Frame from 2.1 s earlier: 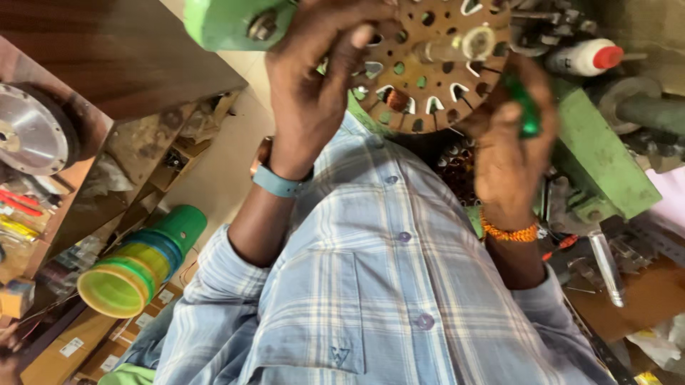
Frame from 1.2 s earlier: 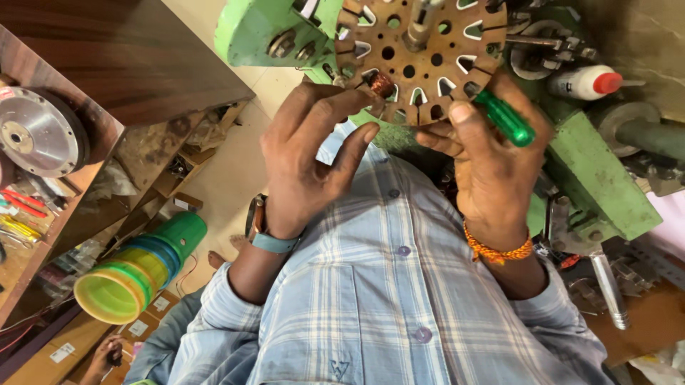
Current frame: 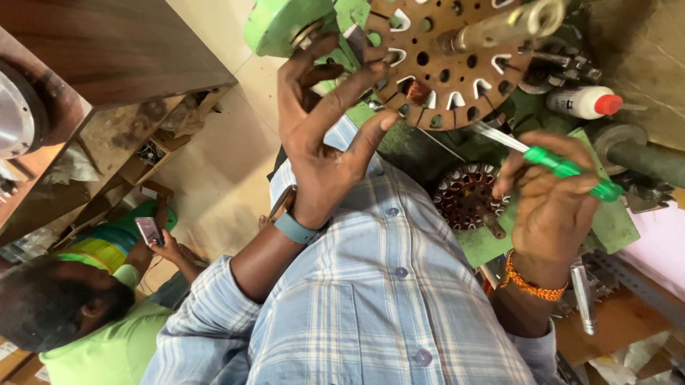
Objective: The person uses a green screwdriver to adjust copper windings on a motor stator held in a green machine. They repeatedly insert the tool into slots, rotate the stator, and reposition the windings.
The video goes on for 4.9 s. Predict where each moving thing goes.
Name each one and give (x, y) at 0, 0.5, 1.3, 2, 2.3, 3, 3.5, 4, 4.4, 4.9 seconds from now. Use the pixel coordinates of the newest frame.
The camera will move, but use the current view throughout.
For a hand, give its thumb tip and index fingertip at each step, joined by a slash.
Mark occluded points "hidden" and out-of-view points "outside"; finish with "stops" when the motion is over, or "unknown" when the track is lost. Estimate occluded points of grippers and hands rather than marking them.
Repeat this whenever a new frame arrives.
green-handled screwdriver: (546, 159) (590, 141) (603, 147) (569, 178) (543, 170) (508, 165) (508, 160) (501, 143) (503, 142) (505, 139)
brown slotted motor stator with shaft: (447, 45) (457, 45) (451, 42) (455, 39) (455, 37) (457, 29) stops
left hand: (396, 116)/(378, 72) (396, 109)/(403, 95) (389, 110)/(393, 95) (387, 104)/(396, 93) (390, 96)/(392, 83) (392, 92)/(395, 80) (390, 86)/(392, 72) (391, 91)/(392, 74) stops
right hand: (586, 181)/(527, 150) (608, 171)/(578, 123) (616, 165)/(591, 136) (557, 194)/(567, 152) (520, 185)/(555, 140) (487, 171)/(512, 142) (488, 166)/(513, 135) (479, 149)/(501, 114) stops

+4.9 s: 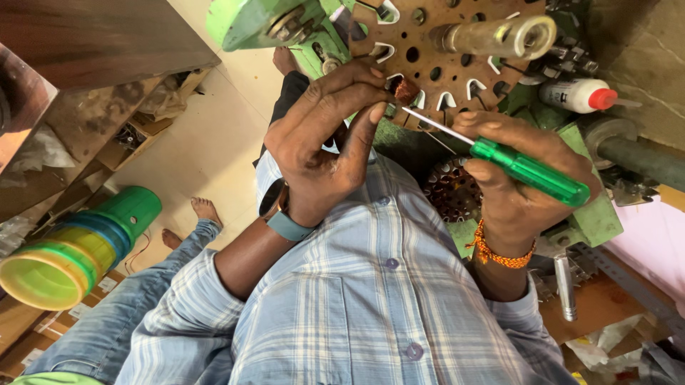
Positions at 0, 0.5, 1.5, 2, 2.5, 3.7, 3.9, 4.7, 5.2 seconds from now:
green-handled screwdriver: (493, 153) (494, 151) (476, 165) (438, 181) (498, 191) (512, 194) (509, 193) (518, 193) (523, 195)
brown slotted motor stator with shaft: (443, 41) (442, 41) (434, 45) (437, 52) (434, 55) (430, 70) stops
left hand: (381, 101)/(380, 86) (379, 103)/(377, 88) (366, 131)/(377, 94) (349, 144)/(378, 99) (377, 115)/(376, 104) (377, 129)/(367, 115) (380, 128)/(370, 112) (377, 135)/(364, 118) (379, 135)/(374, 120)
right hand: (471, 162)/(492, 125) (468, 159)/(495, 120) (456, 169)/(475, 136) (415, 184)/(438, 159) (488, 205)/(501, 167) (505, 214)/(522, 168) (503, 212)/(520, 168) (511, 212)/(530, 167) (516, 215)/(538, 169)

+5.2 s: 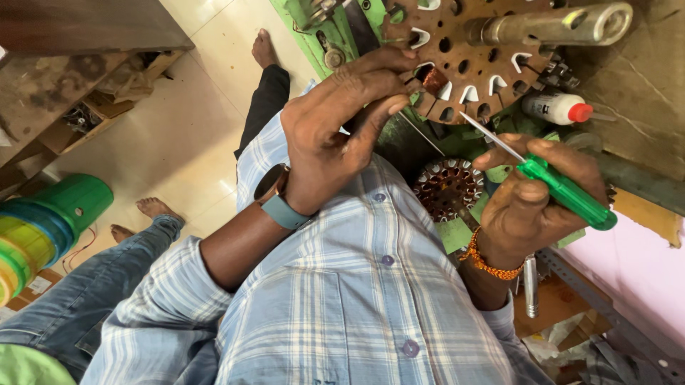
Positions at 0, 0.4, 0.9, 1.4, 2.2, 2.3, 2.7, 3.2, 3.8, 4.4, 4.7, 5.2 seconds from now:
green-handled screwdriver: (537, 170) (539, 169) (545, 169) (548, 170) (558, 171) (554, 172) (551, 179) (527, 166) (522, 154) (554, 127) (578, 123) (554, 137)
brown slotted motor stator with shaft: (469, 34) (470, 33) (472, 35) (472, 35) (472, 34) (472, 35) (472, 38) (472, 37) (473, 44) (473, 52) (477, 48) (483, 45)
left hand: (404, 100)/(402, 81) (414, 107)/(401, 73) (409, 99)/(409, 78) (406, 98)/(407, 79) (411, 95)/(408, 81) (409, 96)/(407, 81) (404, 100)/(407, 85) (410, 103)/(405, 92) (408, 135)/(404, 97) (363, 122)/(406, 102) (366, 127)/(407, 102) (422, 130)/(409, 96)
right hand: (533, 188)/(550, 146) (536, 190)/(549, 146) (545, 195)/(553, 148) (550, 198)/(558, 151) (564, 197)/(573, 146) (561, 200)/(571, 148) (562, 203)/(566, 150) (518, 185)/(535, 145) (512, 159)/(527, 131) (563, 124)/(584, 107) (594, 129)/(591, 111) (560, 151)/(564, 115)

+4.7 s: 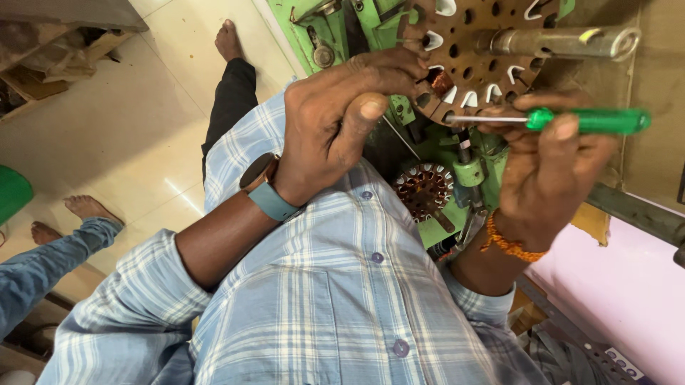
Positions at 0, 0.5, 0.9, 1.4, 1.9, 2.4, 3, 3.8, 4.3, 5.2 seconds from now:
green-handled screwdriver: (547, 120) (527, 131) (521, 136) (526, 130) (535, 126) (538, 133) (540, 137) (541, 144) (542, 146) (608, 216)
brown slotted motor stator with shaft: (475, 43) (479, 41) (482, 43) (479, 44) (484, 41) (488, 36) (487, 39) (490, 40) (492, 43) (494, 45)
left hand: (382, 101)/(409, 87) (426, 112)/(413, 81) (423, 100)/(401, 37) (418, 89)/(420, 56) (412, 83)/(430, 56) (423, 81)/(430, 53) (422, 87)/(430, 62) (424, 92)/(431, 66) (427, 95)/(430, 70) (425, 115)/(428, 75)
right hand: (561, 124)/(557, 110) (533, 142)/(535, 113) (525, 142)/(518, 119) (534, 135)/(540, 111) (540, 123)/(540, 102) (543, 130)/(548, 108) (544, 140)/(557, 117) (534, 135)/(541, 119) (529, 131)/(539, 125) (628, 224)/(574, 194)

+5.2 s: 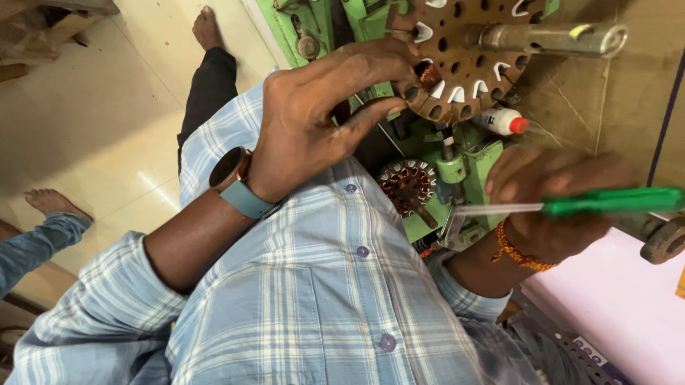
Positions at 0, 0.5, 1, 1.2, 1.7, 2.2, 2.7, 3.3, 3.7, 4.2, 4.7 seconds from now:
green-handled screwdriver: (567, 204) (559, 187) (561, 189) (557, 177) (503, 153) (495, 144) (484, 126) (480, 133) (475, 137) (489, 116) (437, 160)
brown slotted motor stator with shaft: (466, 37) (466, 39) (470, 37) (469, 36) (467, 37) (468, 34) (470, 30) (472, 28) (469, 28) (469, 27) (473, 23)
left hand: (400, 106)/(402, 66) (413, 115)/(414, 86) (407, 88)/(411, 75) (408, 83)/(411, 65) (404, 81)/(408, 61) (407, 81)/(407, 66) (408, 80)/(406, 64) (408, 77)/(406, 63) (407, 88)/(408, 62) (405, 89)/(408, 64) (411, 82)/(412, 57)
right hand: (585, 211)/(538, 184) (572, 210)/(549, 158) (590, 217)/(563, 166) (584, 207)/(567, 158) (506, 179)/(516, 140) (505, 159)/(503, 131) (493, 137)/(489, 117) (483, 138)/(483, 118) (483, 138)/(473, 125) (501, 120)/(480, 113) (427, 158)/(446, 148)

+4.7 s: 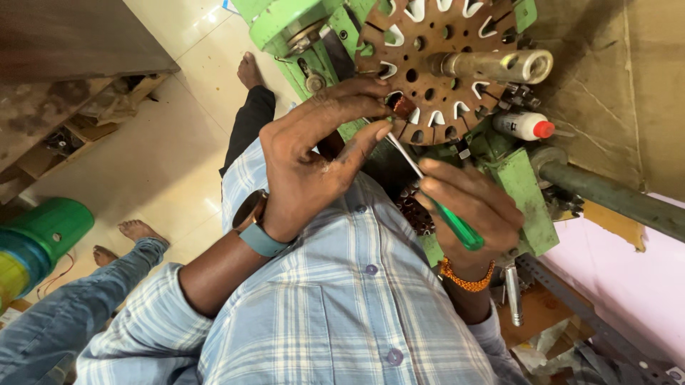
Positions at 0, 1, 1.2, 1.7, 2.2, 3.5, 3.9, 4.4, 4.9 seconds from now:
green-handled screwdriver: (431, 190) (459, 182) (467, 181) (450, 181) (448, 180) (419, 176) (418, 174) (421, 173) (642, 238)
left hand: (386, 124)/(382, 102) (384, 115)/(379, 105) (385, 113)/(379, 102) (383, 113)/(376, 105) (382, 113)/(374, 107) (385, 116)/(375, 109) (390, 124)/(377, 110) (395, 134)/(379, 114) (401, 152)/(375, 117)
right hand: (422, 189)/(439, 178) (453, 201)/(468, 164) (460, 201)/(475, 161) (444, 194)/(461, 164) (441, 194)/(457, 162) (409, 179)/(407, 176) (409, 180)/(409, 176) (428, 180)/(415, 176) (638, 256)/(648, 235)

